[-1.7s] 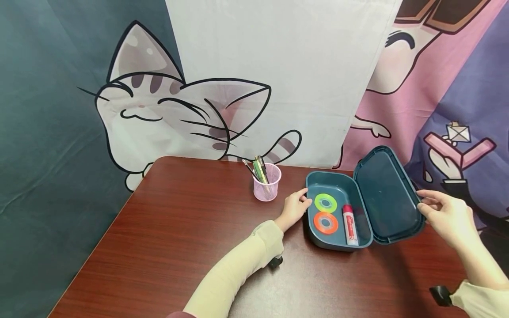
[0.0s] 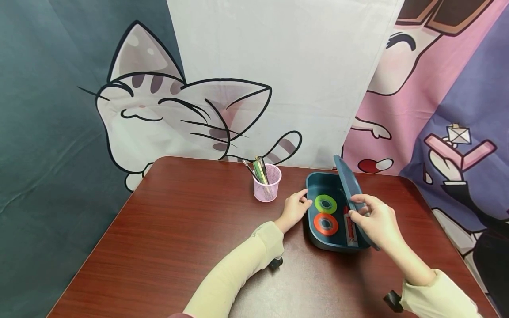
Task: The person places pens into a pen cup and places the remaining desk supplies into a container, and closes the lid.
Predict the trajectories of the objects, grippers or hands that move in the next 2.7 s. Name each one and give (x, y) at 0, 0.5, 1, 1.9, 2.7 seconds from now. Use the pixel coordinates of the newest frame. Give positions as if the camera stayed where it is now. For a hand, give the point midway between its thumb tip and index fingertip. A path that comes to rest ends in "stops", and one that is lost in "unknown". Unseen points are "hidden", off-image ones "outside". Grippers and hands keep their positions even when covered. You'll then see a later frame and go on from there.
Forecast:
dark teal container lid: (355, 200) (348, 203) (347, 205) (342, 206) (339, 208)
right hand: (353, 206) (336, 210) (324, 214) (315, 215) (351, 204)

